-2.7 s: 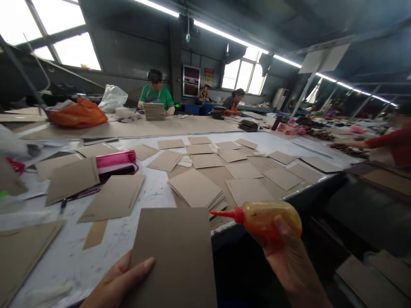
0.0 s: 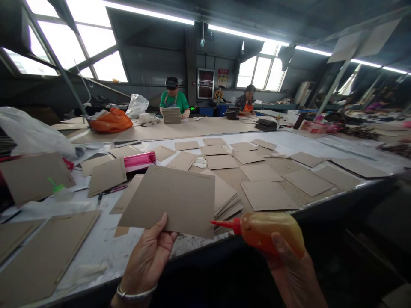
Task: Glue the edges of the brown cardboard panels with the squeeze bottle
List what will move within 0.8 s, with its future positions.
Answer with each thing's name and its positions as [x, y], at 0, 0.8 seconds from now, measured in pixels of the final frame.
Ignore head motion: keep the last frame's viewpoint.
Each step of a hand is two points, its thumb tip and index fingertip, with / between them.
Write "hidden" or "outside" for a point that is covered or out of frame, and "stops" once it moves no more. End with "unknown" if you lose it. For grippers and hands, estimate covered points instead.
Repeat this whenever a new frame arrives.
glue squeeze bottle with red nozzle: [268, 234] [260, 231]
brown cardboard panel: [173, 201] [186, 205]
left hand: [169, 215]/[160, 200] [183, 217]/[175, 205]
right hand: [272, 235]/[272, 217] [263, 228]/[255, 215]

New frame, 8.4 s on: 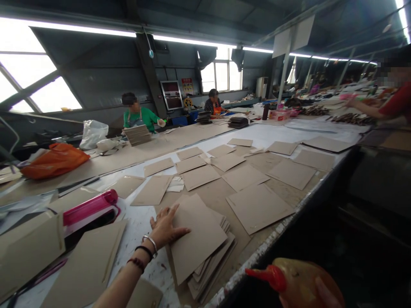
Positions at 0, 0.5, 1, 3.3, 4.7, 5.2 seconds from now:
brown cardboard panel: [195, 234] [191, 239] [181, 255] outside outside outside
left hand: [186, 227]/[176, 205] [172, 240]/[159, 242] [166, 261]/[168, 257] outside outside/[125, 278] outside/[120, 290]

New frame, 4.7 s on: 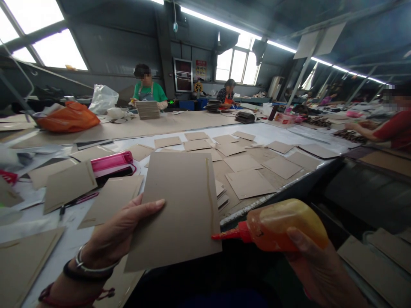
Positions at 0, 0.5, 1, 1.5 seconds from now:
glue squeeze bottle with red nozzle: [283, 228] [276, 199] [266, 212] [261, 208]
brown cardboard panel: [177, 208] [175, 214] [154, 194] [159, 191]
left hand: [168, 201]/[169, 190] [165, 207]/[165, 196] [150, 209]/[142, 192] [158, 209]/[146, 192]
right hand: [288, 230]/[281, 210] [284, 195]/[274, 182] [274, 207]/[262, 198] [265, 206]/[262, 194]

